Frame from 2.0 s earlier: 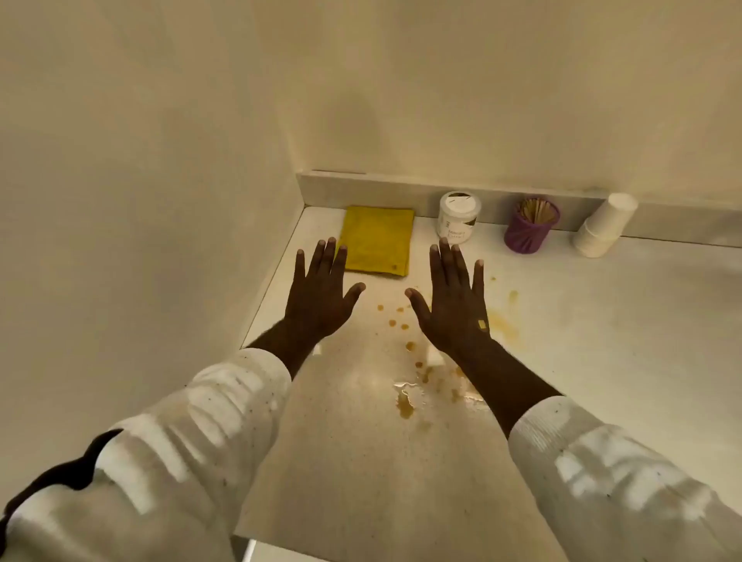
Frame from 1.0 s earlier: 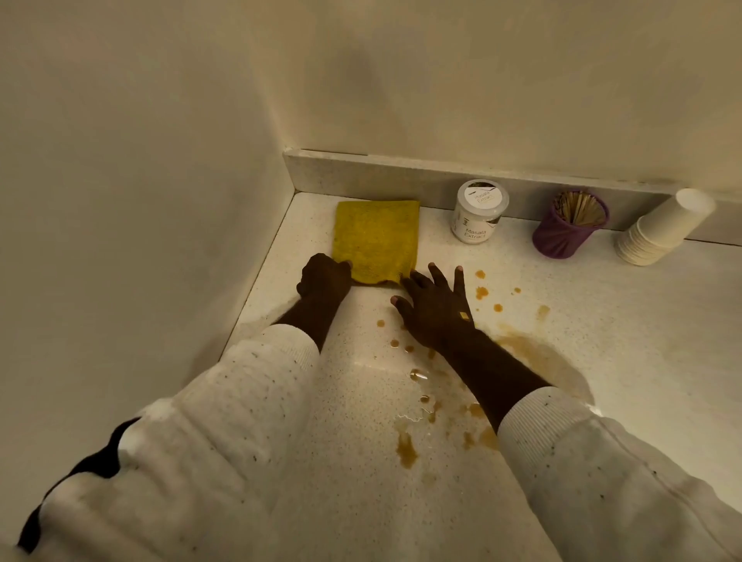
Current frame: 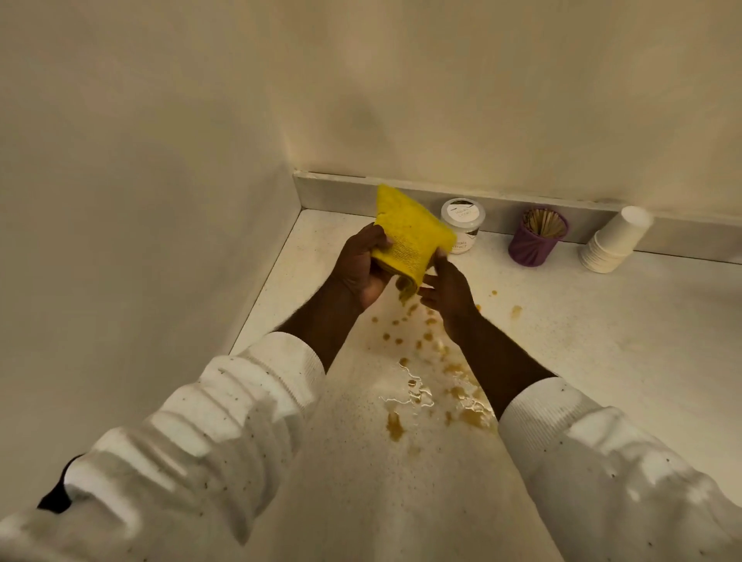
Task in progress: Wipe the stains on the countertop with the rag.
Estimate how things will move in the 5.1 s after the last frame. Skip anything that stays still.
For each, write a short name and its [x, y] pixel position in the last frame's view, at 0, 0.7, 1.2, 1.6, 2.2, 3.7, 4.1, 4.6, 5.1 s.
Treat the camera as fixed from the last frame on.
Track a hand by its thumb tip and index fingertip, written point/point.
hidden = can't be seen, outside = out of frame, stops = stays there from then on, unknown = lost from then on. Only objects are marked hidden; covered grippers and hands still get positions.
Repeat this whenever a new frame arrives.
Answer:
yellow rag: [409, 235] [467, 300] [502, 354] [514, 395] [514, 391] [424, 385] [420, 424] [471, 434] [451, 442]
left hand: [393, 238]/[403, 225] [426, 276]/[424, 280] [475, 347]/[465, 336] [483, 385]/[458, 358] [424, 385]/[391, 342] [358, 383]/[347, 347] [354, 397]/[342, 356] [372, 415]/[361, 371] [377, 404]/[363, 362]
right hand: [436, 254]/[426, 261] [499, 305]/[505, 271] [542, 352]/[561, 317] [544, 388]/[554, 348] [477, 394]/[493, 350] [382, 394]/[388, 352] [378, 435]/[382, 388] [426, 436]/[436, 390] [404, 448]/[409, 398]

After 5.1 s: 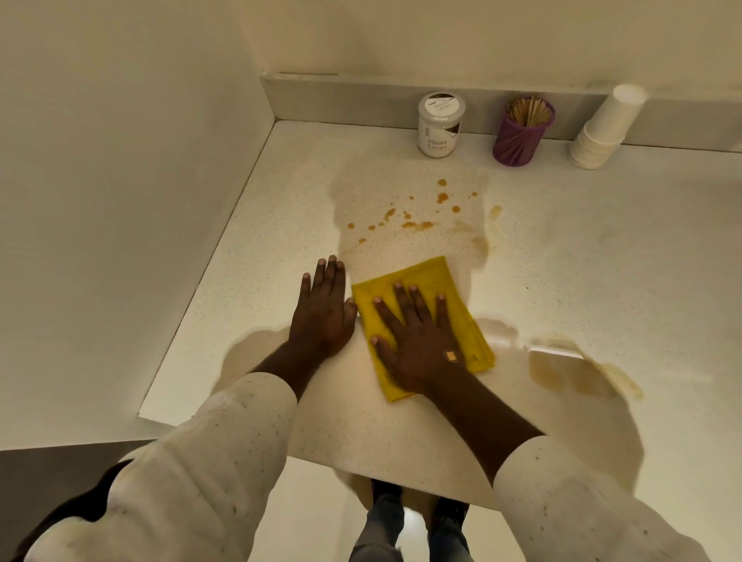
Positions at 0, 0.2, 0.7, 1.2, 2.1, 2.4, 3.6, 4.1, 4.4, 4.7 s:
yellow rag: [420, 328] [404, 310] [385, 255] [417, 219] [493, 212] [498, 226] [600, 339] [592, 371] [511, 374] [509, 379]
left hand: [350, 299]/[337, 263] [340, 286]/[328, 252] [333, 249]/[324, 219] [367, 233]/[359, 201] [373, 230]/[364, 195] [410, 237]/[403, 202] [475, 316]/[469, 273] [477, 332]/[459, 289] [454, 326]/[440, 286] [431, 322]/[420, 281]
right hand: [375, 334]/[382, 293] [362, 318]/[366, 278] [345, 260]/[352, 228] [379, 220]/[389, 189] [454, 206]/[473, 180] [460, 221]/[477, 194] [551, 328]/[572, 298] [535, 360]/[564, 318] [458, 373]/[477, 325] [456, 377]/[476, 328]

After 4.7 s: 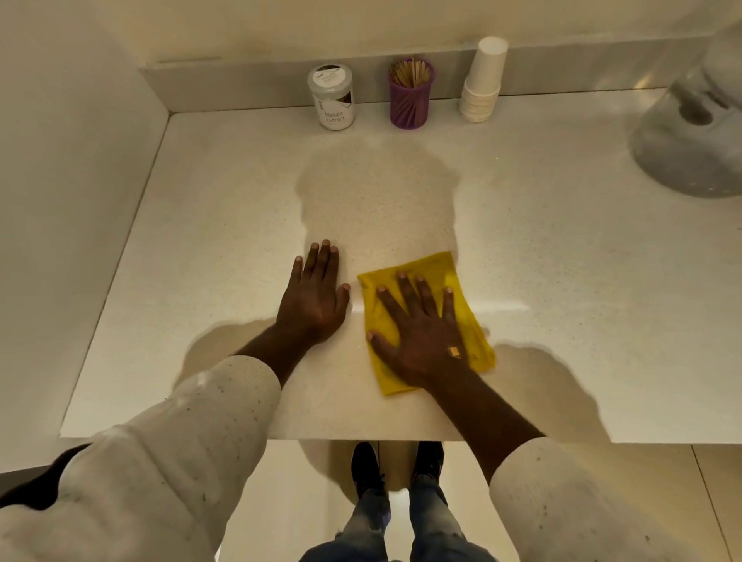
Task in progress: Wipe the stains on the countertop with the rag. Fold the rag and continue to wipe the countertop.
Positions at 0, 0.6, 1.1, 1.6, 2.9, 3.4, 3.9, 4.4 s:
yellow rag: [422, 322] [347, 296] [329, 313] [330, 312] [352, 292] [347, 306] [335, 286] [297, 267]
left hand: [345, 285]/[331, 248] [281, 280]/[269, 248] [283, 278]/[272, 270] [282, 274]/[274, 256] [315, 309]/[320, 303] [268, 290]/[259, 262] [252, 278]/[232, 248] [238, 269]/[222, 242]
right hand: [374, 331]/[387, 283] [297, 306]/[312, 261] [331, 285]/[343, 257] [352, 262]/[348, 245] [347, 305]/[372, 311] [311, 301]/[320, 264] [296, 284]/[313, 241] [257, 265]/[277, 225]

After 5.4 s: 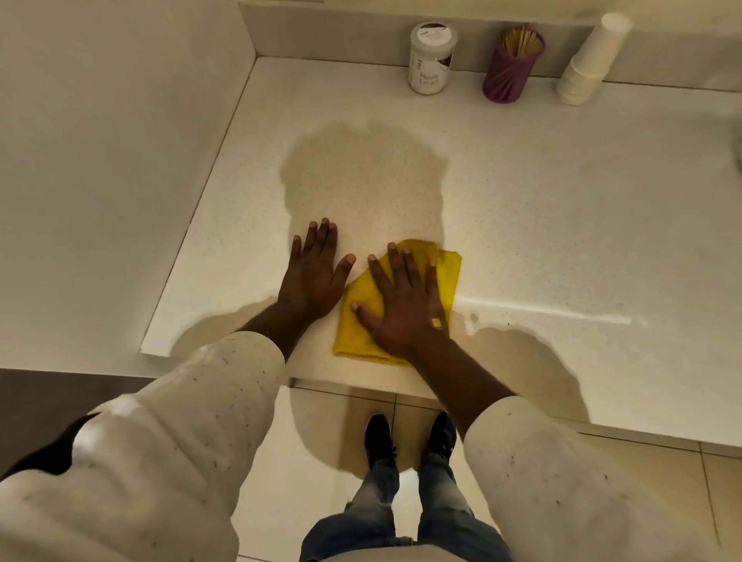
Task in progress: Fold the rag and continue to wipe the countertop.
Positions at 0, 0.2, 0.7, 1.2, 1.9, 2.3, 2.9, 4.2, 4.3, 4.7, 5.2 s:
yellow rag: [397, 305] [401, 314] [528, 311] [584, 267] [587, 216] [569, 179] [499, 197] [334, 204] [332, 215] [395, 235] [365, 274]
left hand: [347, 257]/[330, 226] [369, 263]/[354, 227] [447, 259]/[433, 219] [486, 243]/[468, 203] [508, 202]/[487, 164] [504, 176]/[481, 142] [433, 171]/[410, 140] [301, 183]/[284, 156] [305, 190]/[286, 162] [333, 205]/[311, 173] [318, 214]/[295, 182]
right hand: [359, 301]/[378, 255] [361, 313]/[381, 265] [497, 294]/[527, 257] [550, 245]/[578, 217] [554, 198]/[578, 167] [532, 164]/[555, 135] [469, 188]/[504, 158] [299, 204]/[308, 167] [297, 221]/[306, 181] [368, 230]/[386, 189] [327, 277]/[342, 227]

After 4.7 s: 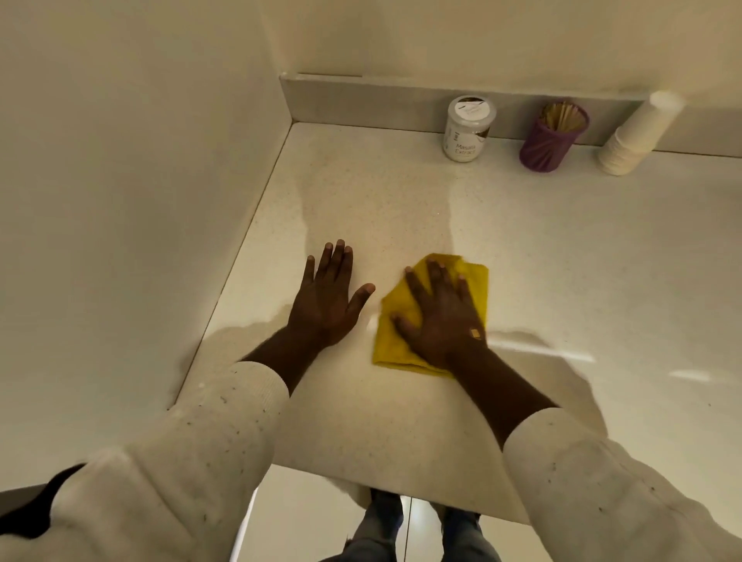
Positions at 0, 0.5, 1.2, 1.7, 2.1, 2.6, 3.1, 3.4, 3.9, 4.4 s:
yellow rag: [431, 315] [400, 360] [358, 282] [376, 234] [480, 236] [549, 305] [607, 372] [609, 342] [450, 382] [381, 345]
left hand: [368, 286]/[345, 248] [353, 294]/[329, 257] [330, 262]/[312, 232] [345, 239]/[327, 210] [375, 255]/[357, 221] [447, 295]/[427, 255] [492, 311]/[470, 266] [498, 308]/[473, 265] [439, 301]/[410, 263] [364, 302]/[343, 268]
right hand: [403, 310]/[423, 266] [360, 363]/[377, 307] [325, 278]/[335, 238] [344, 234]/[362, 198] [450, 224]/[475, 195] [509, 296]/[538, 260] [563, 362]/[587, 314] [560, 331]/[585, 287] [408, 393]/[415, 332] [341, 352]/[355, 298]

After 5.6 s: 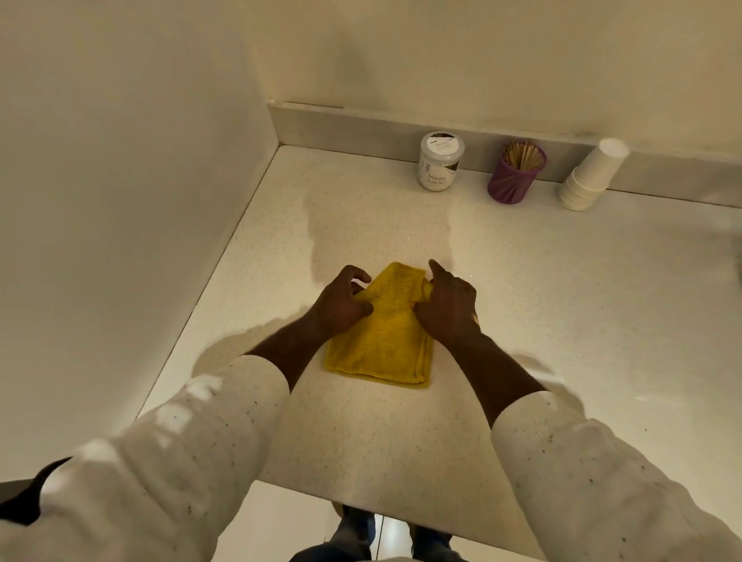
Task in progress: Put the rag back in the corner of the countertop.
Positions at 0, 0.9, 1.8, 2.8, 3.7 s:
yellow rag: [385, 328] [389, 308] [353, 204] [339, 228] [341, 214]
left hand: [370, 307]/[368, 282] [354, 274]/[354, 262] [308, 185]/[318, 174] [334, 249]/[318, 217] [333, 247]/[322, 213]
right hand: [416, 304]/[431, 266] [425, 268]/[427, 264] [402, 184]/[396, 171] [342, 255]/[357, 226] [348, 256]/[373, 223]

